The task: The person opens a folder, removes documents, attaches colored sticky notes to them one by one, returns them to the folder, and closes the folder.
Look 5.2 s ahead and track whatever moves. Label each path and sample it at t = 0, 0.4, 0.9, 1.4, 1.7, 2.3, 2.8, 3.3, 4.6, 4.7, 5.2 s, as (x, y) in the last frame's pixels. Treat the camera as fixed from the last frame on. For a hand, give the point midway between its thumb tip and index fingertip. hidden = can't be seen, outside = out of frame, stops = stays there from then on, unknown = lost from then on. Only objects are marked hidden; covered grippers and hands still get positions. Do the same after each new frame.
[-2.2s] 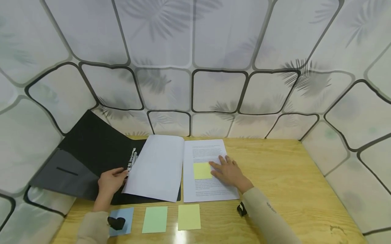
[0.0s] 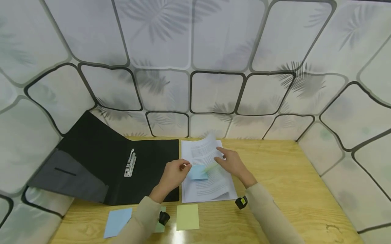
left hand: (192, 165) (190, 175) (190, 177) (185, 171) (185, 171) (186, 165) (187, 169) (183, 169) (106, 195) (97, 200) (80, 191)
right hand: (215, 153) (222, 161) (221, 168) (222, 169) (225, 168) (225, 169) (225, 166) (220, 160) (218, 163) (218, 163) (216, 160)

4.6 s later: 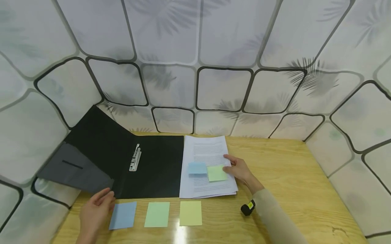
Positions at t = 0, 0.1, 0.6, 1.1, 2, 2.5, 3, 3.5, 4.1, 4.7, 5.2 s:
black clip folder: (116, 160) (116, 160) (115, 160) (120, 159) (156, 161) stops
left hand: (111, 189) (103, 194) (86, 184) (93, 182) (137, 180) (133, 182) (130, 186) (130, 192) (160, 165) (176, 150) (176, 150)
right hand: (223, 161) (222, 161) (221, 158) (221, 157) (219, 158) (217, 161) (219, 166) (216, 166) (213, 172) stops

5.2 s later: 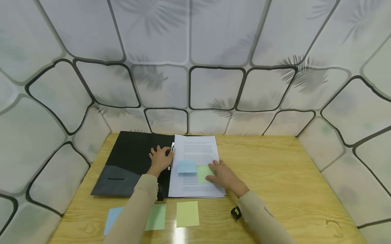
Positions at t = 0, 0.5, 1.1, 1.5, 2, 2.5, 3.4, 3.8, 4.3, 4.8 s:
black clip folder: (148, 163) (148, 163) (148, 163) (148, 163) (148, 163) (148, 163) (153, 165) (150, 164) (156, 163) (162, 165)
left hand: (170, 150) (168, 148) (168, 156) (170, 160) (171, 160) (154, 156) (102, 161) (109, 148) (131, 138) (158, 135)

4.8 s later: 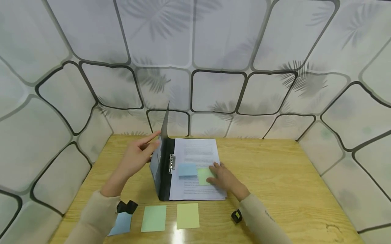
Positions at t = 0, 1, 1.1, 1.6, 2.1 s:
black clip folder: (167, 163) (167, 167) (167, 167) (190, 162) hidden
left hand: (160, 136) (171, 138) (171, 138) (162, 159) unknown
right hand: (208, 172) (172, 124) (174, 124) (206, 135) unknown

